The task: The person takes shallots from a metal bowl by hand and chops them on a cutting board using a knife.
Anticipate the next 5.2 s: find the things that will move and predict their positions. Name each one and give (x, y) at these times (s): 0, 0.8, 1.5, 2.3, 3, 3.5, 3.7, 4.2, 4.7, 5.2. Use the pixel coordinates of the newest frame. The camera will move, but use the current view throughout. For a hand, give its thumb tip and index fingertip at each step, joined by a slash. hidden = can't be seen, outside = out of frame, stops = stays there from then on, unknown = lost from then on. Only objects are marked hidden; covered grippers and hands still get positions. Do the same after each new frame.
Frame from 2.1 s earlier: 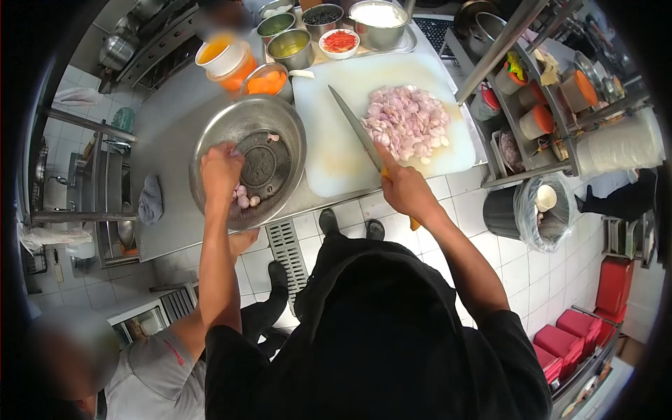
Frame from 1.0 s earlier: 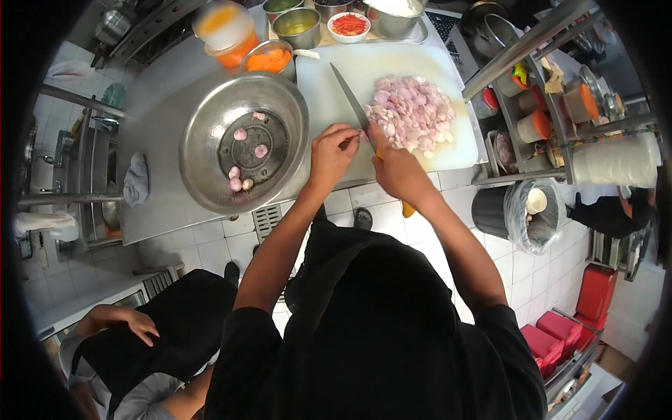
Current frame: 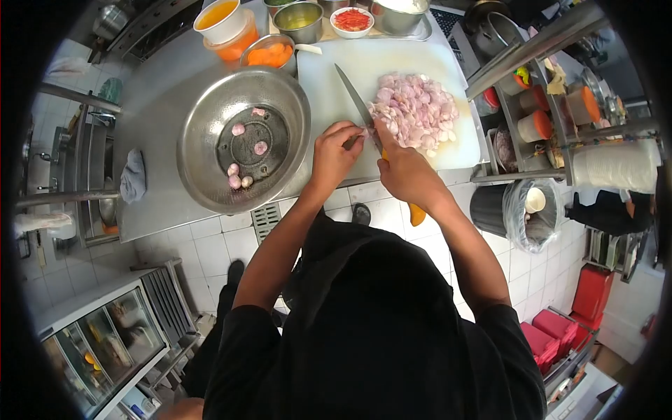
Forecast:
knife with yellow handle: (376, 141) (371, 131) (369, 142) (361, 132) (358, 129) (369, 136) (369, 141) (367, 140) (368, 147) (361, 136)
right hand: (383, 163)/(382, 120) (381, 158)/(379, 119) (377, 161)/(373, 119) (369, 155)/(365, 116) (369, 154)/(365, 115) (377, 160)/(376, 119) (375, 165)/(376, 122) (375, 160)/(374, 119) (378, 170)/(374, 124) (372, 159)/(369, 116)

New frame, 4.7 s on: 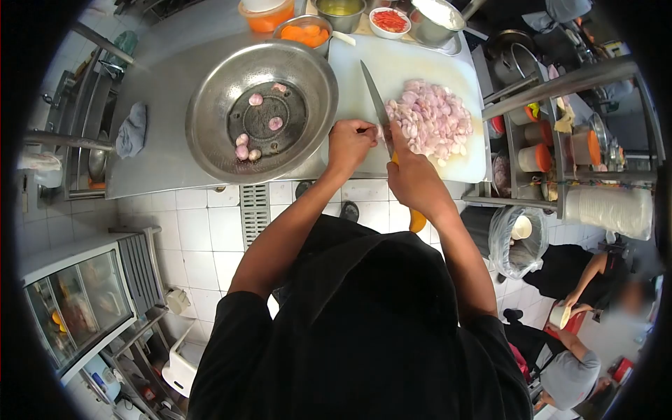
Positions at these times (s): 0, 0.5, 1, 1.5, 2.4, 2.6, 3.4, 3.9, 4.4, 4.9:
knife with yellow handle: (390, 143) (383, 131) (381, 137) (387, 145) (383, 139) (379, 129) (388, 148) (394, 139) (390, 137) (386, 132)
peeled shallot: (275, 124) (275, 124) (275, 124) (275, 124) (275, 124) (275, 124) (275, 124) (302, 102) (373, 129) (375, 130)
left hand: (375, 129)/(376, 130) (374, 129)/(375, 130) (375, 129)/(375, 130) (375, 129)/(375, 129) (375, 129)/(376, 130) (374, 129)/(375, 130) (266, 121)/(261, 107) (304, 107)/(303, 97) (375, 133)/(374, 123) (372, 135)/(373, 123)
right hand: (396, 167)/(400, 123) (389, 156)/(394, 114) (384, 164)/(391, 123) (392, 171)/(397, 130) (389, 164)/(394, 123) (383, 157)/(388, 118) (392, 176)/(399, 137) (399, 168)/(404, 127) (394, 164)/(399, 125) (392, 159)/(395, 119)

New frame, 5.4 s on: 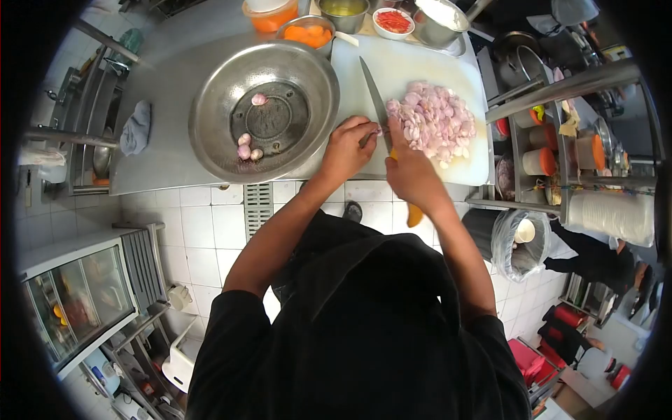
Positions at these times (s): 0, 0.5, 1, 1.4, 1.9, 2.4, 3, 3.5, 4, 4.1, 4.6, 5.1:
knife with yellow handle: (388, 140) (381, 132) (389, 133) (390, 142) (382, 134) (385, 135) (378, 130) (378, 130) (390, 132) (390, 140) stops
right hand: (391, 158)/(395, 117) (384, 159)/(389, 119) (394, 157)/(399, 117) (394, 164)/(398, 123) (386, 159)/(391, 120) (390, 156)/(392, 116) (383, 157)/(387, 118) (382, 157)/(386, 117) (395, 158)/(401, 117) (392, 162)/(398, 122) stops

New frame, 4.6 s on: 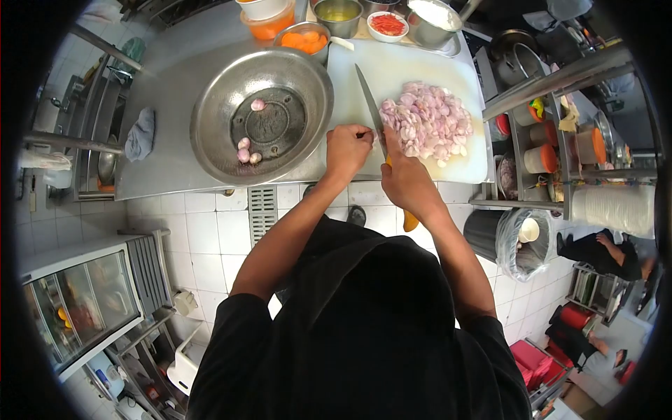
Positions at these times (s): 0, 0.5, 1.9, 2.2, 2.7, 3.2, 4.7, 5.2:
knife with yellow handle: (383, 145) (382, 144) (381, 144) (378, 143) (379, 144) (374, 132) (391, 137) (392, 148)
peeled shallot: (257, 105) (257, 105) (257, 105) (257, 105) (257, 105) (257, 105) (373, 128) (377, 133)
right hand: (390, 168)/(393, 131) (387, 165)/(392, 126) (387, 169)/(391, 128) (381, 169)/(387, 129) (386, 168)/(390, 130) (376, 154)/(380, 115) (396, 162)/(402, 126) (396, 172)/(401, 131)

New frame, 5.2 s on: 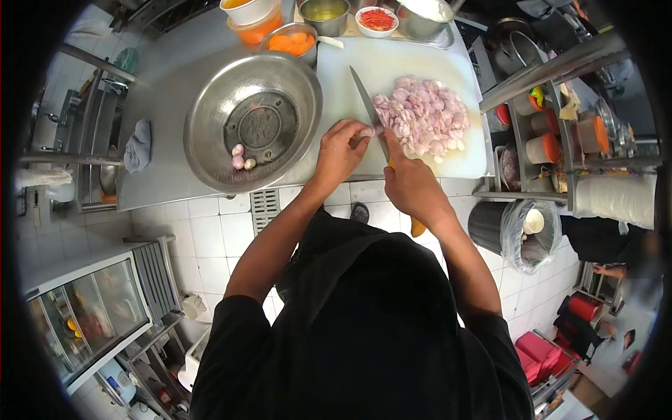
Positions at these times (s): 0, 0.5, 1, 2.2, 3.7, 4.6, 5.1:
knife with yellow handle: (384, 147) (379, 142) (373, 130) (378, 134) (370, 130) (377, 129) (381, 141)
right hand: (390, 172)/(392, 129) (383, 164)/(387, 122) (377, 156)/(381, 118) (383, 158)/(385, 120) (376, 157)/(377, 116) (382, 153)/(383, 111) (386, 167)/(388, 123)

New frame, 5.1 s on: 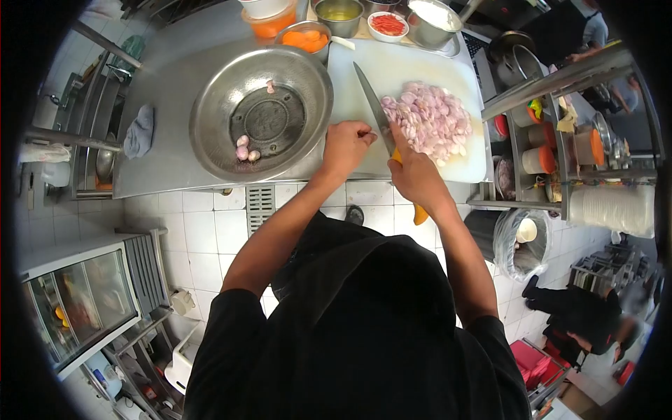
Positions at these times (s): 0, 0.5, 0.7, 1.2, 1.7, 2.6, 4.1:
knife with yellow handle: (390, 141) (388, 152) (378, 135) (376, 135) (377, 141) (382, 145) (375, 129)
right hand: (392, 165)/(396, 123) (392, 176)/(397, 134) (383, 161)/(389, 122) (380, 158)/(385, 119) (380, 168)/(386, 128) (388, 169)/(392, 129) (377, 154)/(382, 118)

